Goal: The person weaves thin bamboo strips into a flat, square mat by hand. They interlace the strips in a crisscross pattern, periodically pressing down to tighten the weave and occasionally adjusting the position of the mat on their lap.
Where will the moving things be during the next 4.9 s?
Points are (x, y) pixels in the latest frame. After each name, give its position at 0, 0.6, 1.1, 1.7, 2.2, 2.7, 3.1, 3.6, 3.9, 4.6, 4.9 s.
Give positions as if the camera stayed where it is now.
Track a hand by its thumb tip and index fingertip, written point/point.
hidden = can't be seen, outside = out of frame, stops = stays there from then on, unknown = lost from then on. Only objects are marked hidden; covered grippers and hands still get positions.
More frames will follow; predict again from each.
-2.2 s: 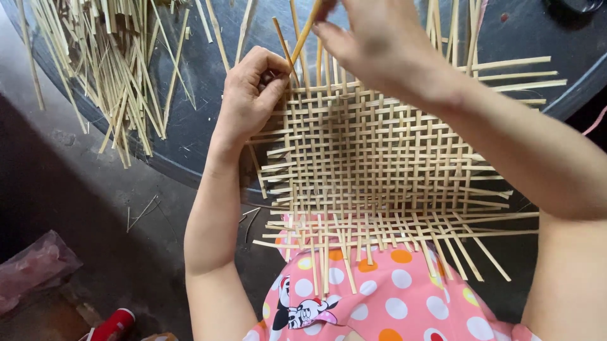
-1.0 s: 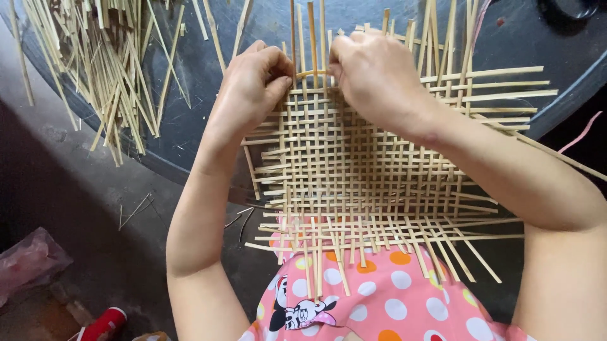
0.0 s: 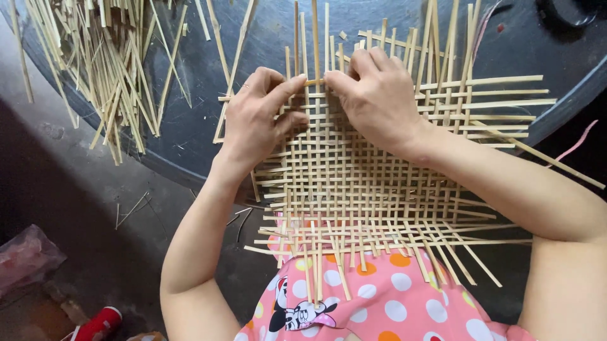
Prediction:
woven bamboo mat: (372, 163) (372, 161) (373, 161) (371, 163) (373, 163) (384, 168) stops
short yellowish bamboo strip: (318, 81) (320, 86) (321, 87) (321, 88) (340, 87) (362, 99) (357, 101) (356, 97) (356, 95) (346, 80) (345, 78)
left hand: (309, 112)/(302, 78) (309, 111)/(310, 86) (316, 127)/(308, 86) (311, 103)/(317, 86) (334, 87)/(341, 86) (329, 95)/(343, 91) (333, 92)/(341, 87) (334, 91)/(339, 78) (336, 90)/(335, 87) (334, 83)/(342, 90) (339, 85)/(343, 88)
right hand: (326, 81)/(338, 81) (339, 79)/(334, 83) (341, 80)/(337, 85) (335, 85)/(339, 86) (347, 82)/(348, 79) (352, 38)/(350, 31) (348, 27)/(356, 50) (337, 52)/(334, 64) (367, 76)/(370, 73) (352, 101)/(348, 107) (352, 77)/(351, 63)

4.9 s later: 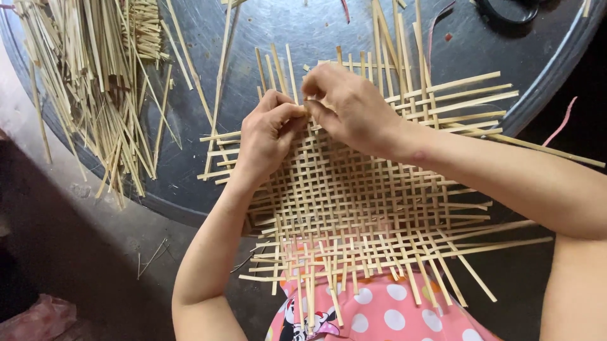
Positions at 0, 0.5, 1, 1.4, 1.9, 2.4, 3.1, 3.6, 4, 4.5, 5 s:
short yellowish bamboo strip: (305, 108) (301, 102) (305, 105) (301, 102) (299, 100) (315, 105) (335, 112) (334, 110) (339, 102) (331, 107) (332, 105)
left hand: (303, 115)/(306, 117) (314, 128)/(302, 116) (318, 129)/(303, 113) (318, 131)/(301, 116) (312, 122)/(286, 90) (320, 114)/(318, 113) (319, 111)/(320, 111) (322, 111)/(323, 109) (325, 104)/(322, 106) (324, 108)/(326, 109) (316, 107)/(320, 98)
right hand: (312, 106)/(307, 94) (322, 111)/(318, 111) (324, 108)/(319, 109) (324, 110)/(320, 110) (327, 77)/(319, 67) (319, 70)/(323, 68) (315, 83)/(321, 75) (324, 89)/(322, 80) (350, 111)/(356, 117) (340, 105)/(344, 120) (312, 95)/(319, 99)

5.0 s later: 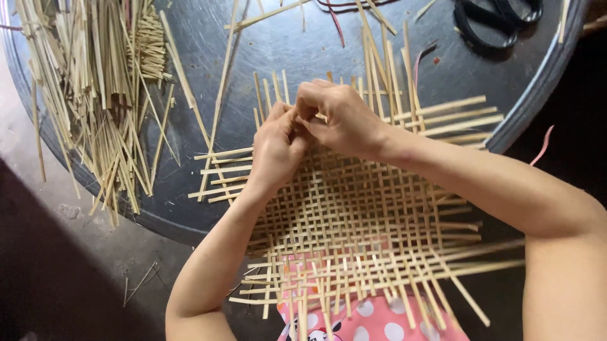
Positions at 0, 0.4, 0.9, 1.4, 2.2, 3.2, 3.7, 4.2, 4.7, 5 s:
short yellowish bamboo strip: (320, 125) (321, 124) (327, 120) (328, 124) (325, 124) (317, 126) (319, 126) (318, 130) (302, 137) (299, 136)
left hand: (305, 128)/(310, 119) (310, 126)/(309, 129) (312, 125)/(309, 128) (313, 125)/(311, 127) (314, 131)/(310, 119) (329, 166)/(307, 126) (331, 160)/(310, 128) (328, 158)/(309, 131) (266, 170)/(257, 145) (303, 177)/(275, 137)
right hand: (301, 116)/(307, 119) (317, 90)/(309, 83) (322, 81)/(315, 85) (352, 103)/(347, 100) (339, 115)/(334, 111) (331, 126)/(332, 123) (336, 126)/(335, 124) (334, 129)/(333, 126) (333, 140)/(331, 124) (320, 165)/(315, 132)

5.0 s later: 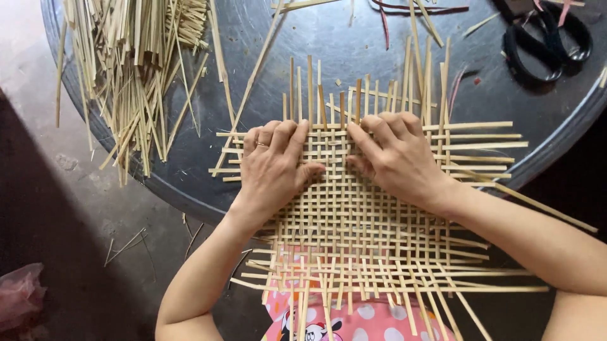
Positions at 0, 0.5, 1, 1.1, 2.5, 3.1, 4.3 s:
left hand: (326, 167)/(306, 122) (325, 165)/(308, 124) (228, 185)/(207, 140) (140, 184)/(135, 156) (254, 145)/(253, 148) (244, 137)/(254, 142) (260, 133)/(267, 141)
right hand: (346, 158)/(348, 125) (348, 154)/(346, 119) (390, 137)/(393, 106) (429, 141)/(432, 113) (399, 186)/(392, 164) (402, 185)/(392, 164) (404, 183)/(397, 172)

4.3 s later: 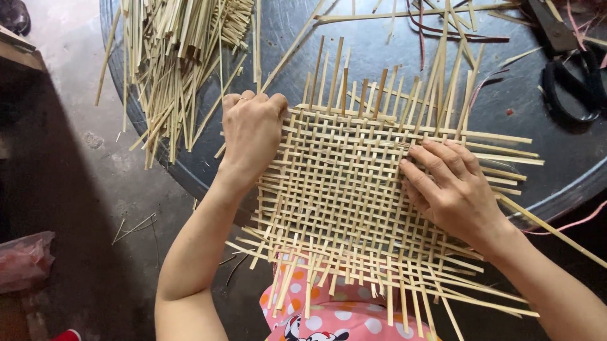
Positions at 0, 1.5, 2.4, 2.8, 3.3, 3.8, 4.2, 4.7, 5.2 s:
left hand: (278, 107)/(283, 117) (238, 135)/(237, 123) (262, 112)/(265, 102) (303, 110)/(308, 104) (333, 84)/(340, 80) (307, 81)/(309, 80) (308, 92)/(306, 83) (308, 105)/(307, 90) (310, 99)/(310, 104)

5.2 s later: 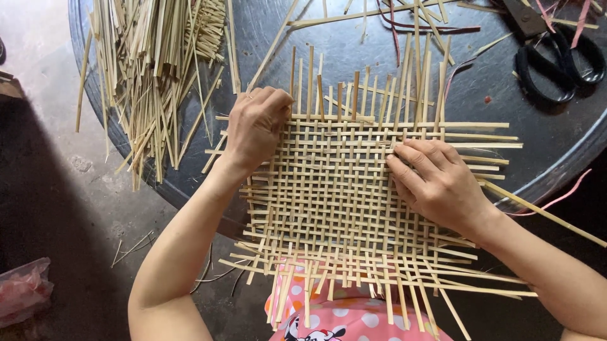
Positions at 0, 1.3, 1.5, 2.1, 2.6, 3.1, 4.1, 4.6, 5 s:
long thin bamboo strip: (271, 49) (271, 49) (271, 49) (271, 49) (271, 49) (313, 55) (411, 82) (468, 98) (518, 101)
long wide bamboo strip: (526, 205) hidden hidden (507, 189) (534, 155) (595, 188) stops
left hand: (287, 107)/(286, 112) (295, 123)/(301, 104) (291, 121)/(301, 103) (290, 121)/(290, 91) (290, 118)/(298, 100) (274, 58)/(276, 62) (390, 83)/(385, 88) (323, 100)/(328, 94) (357, 89)/(362, 83)
right hand: (395, 173)/(384, 156) (402, 151)/(395, 127) (389, 121)/(384, 116) (511, 202)/(552, 148) (539, 160)/(534, 162) (542, 159)/(543, 126) (404, 77)/(402, 43) (446, 82)/(443, 88) (451, 89)/(484, 106)

